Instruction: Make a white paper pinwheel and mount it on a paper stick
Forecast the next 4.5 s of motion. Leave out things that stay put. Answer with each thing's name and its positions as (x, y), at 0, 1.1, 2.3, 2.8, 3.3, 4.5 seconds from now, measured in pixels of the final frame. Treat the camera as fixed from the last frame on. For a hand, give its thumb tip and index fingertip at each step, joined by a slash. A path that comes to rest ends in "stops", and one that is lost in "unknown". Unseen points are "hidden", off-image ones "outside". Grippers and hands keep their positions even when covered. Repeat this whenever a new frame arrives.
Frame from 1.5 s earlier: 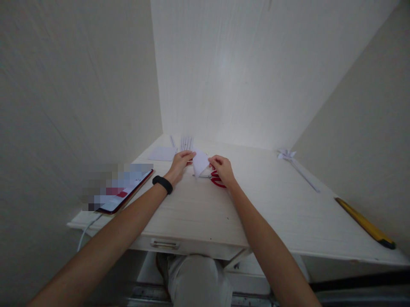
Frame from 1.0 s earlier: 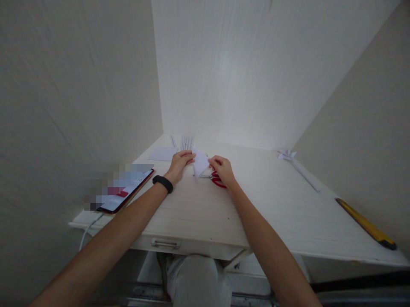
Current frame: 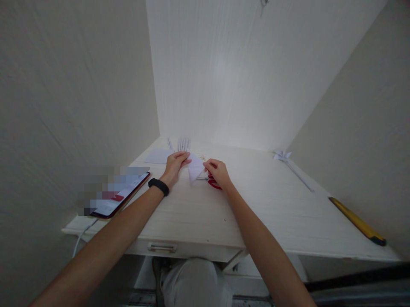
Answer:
folded white paper: (195, 168) (194, 168) (203, 158) (205, 156) (207, 155) (208, 154)
left hand: (191, 155)/(189, 154) (188, 152)/(187, 151) (199, 161)/(198, 163) (200, 162)/(199, 164) (201, 165)/(201, 166) (202, 166)/(201, 166)
right hand: (204, 163)/(205, 170) (203, 164)/(205, 171) (214, 156)/(213, 163) (215, 155)/(214, 162) (217, 155)/(215, 161) (220, 154)/(216, 160)

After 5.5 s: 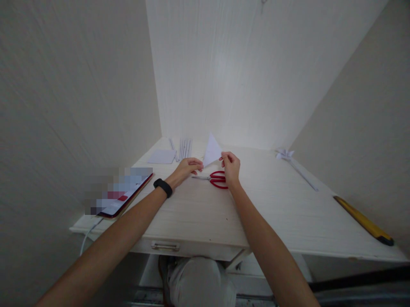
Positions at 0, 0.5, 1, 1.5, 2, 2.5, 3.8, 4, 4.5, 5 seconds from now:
folded white paper: (212, 151) (209, 153) (206, 154) (204, 155) (204, 153) (205, 152) (206, 153) (208, 153) (209, 153) (205, 154)
left hand: (204, 167)/(203, 166) (206, 169)/(204, 162) (206, 171)/(203, 158) (205, 168)/(201, 154) (205, 165)/(201, 153) (205, 163)/(202, 152) (205, 163)/(204, 153) (205, 163)/(205, 153) (205, 162)/(206, 154) (205, 163)/(203, 156)
right hand: (224, 152)/(221, 159) (219, 153)/(217, 160) (215, 155)/(215, 163) (212, 157)/(213, 164) (207, 160)/(209, 162) (210, 158)/(212, 159) (212, 156)/(211, 160) (208, 158)/(210, 161) stops

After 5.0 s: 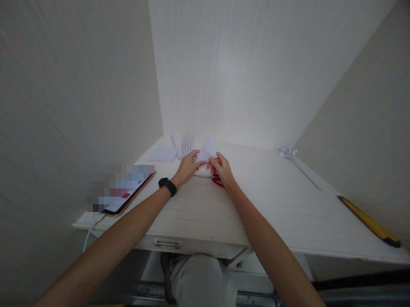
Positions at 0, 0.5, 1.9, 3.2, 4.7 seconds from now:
left hand: (207, 161)/(205, 154) (205, 157)/(205, 158) (201, 155)/(200, 156) (203, 157)/(200, 158) (207, 160)/(207, 166)
right hand: (210, 158)/(211, 161) (212, 157)/(214, 163) (209, 159)/(210, 168) (206, 163)/(208, 162) (207, 160)/(208, 169)

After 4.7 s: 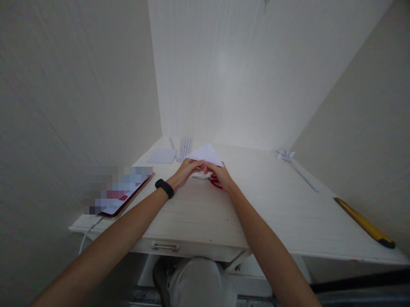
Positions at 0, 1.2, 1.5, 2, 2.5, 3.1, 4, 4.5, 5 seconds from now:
folded white paper: (206, 154) (207, 157) (206, 156) (204, 156) (204, 155) (202, 156) (199, 156) stops
right hand: (206, 162)/(207, 171) (206, 164)/(208, 175) (205, 162)/(207, 174) (206, 161)/(207, 175) (206, 161)/(206, 175) (206, 161)/(206, 176) (209, 158)/(208, 173) (210, 157)/(209, 171) (212, 156)/(210, 170)

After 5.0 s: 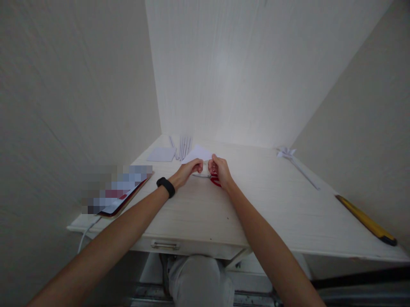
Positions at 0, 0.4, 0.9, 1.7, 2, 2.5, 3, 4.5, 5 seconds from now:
folded white paper: (197, 153) (199, 154) (199, 153) (202, 152) (204, 151) (208, 153) (212, 152) (217, 151) (218, 151)

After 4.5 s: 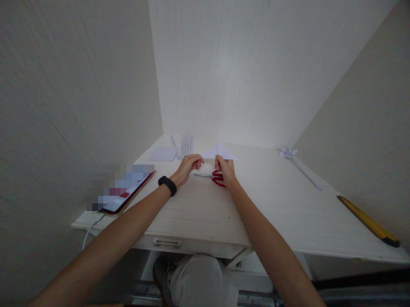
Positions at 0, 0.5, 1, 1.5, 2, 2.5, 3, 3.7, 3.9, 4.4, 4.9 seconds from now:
folded white paper: (218, 151) (219, 151) (218, 150) (208, 151) (205, 153) (203, 151) (201, 151) (197, 152) stops
right hand: (216, 156)/(218, 165) (216, 156)/(217, 165) (216, 155)/(216, 164) (209, 157)/(210, 167) (208, 158)/(209, 168) (210, 157)/(211, 165) stops

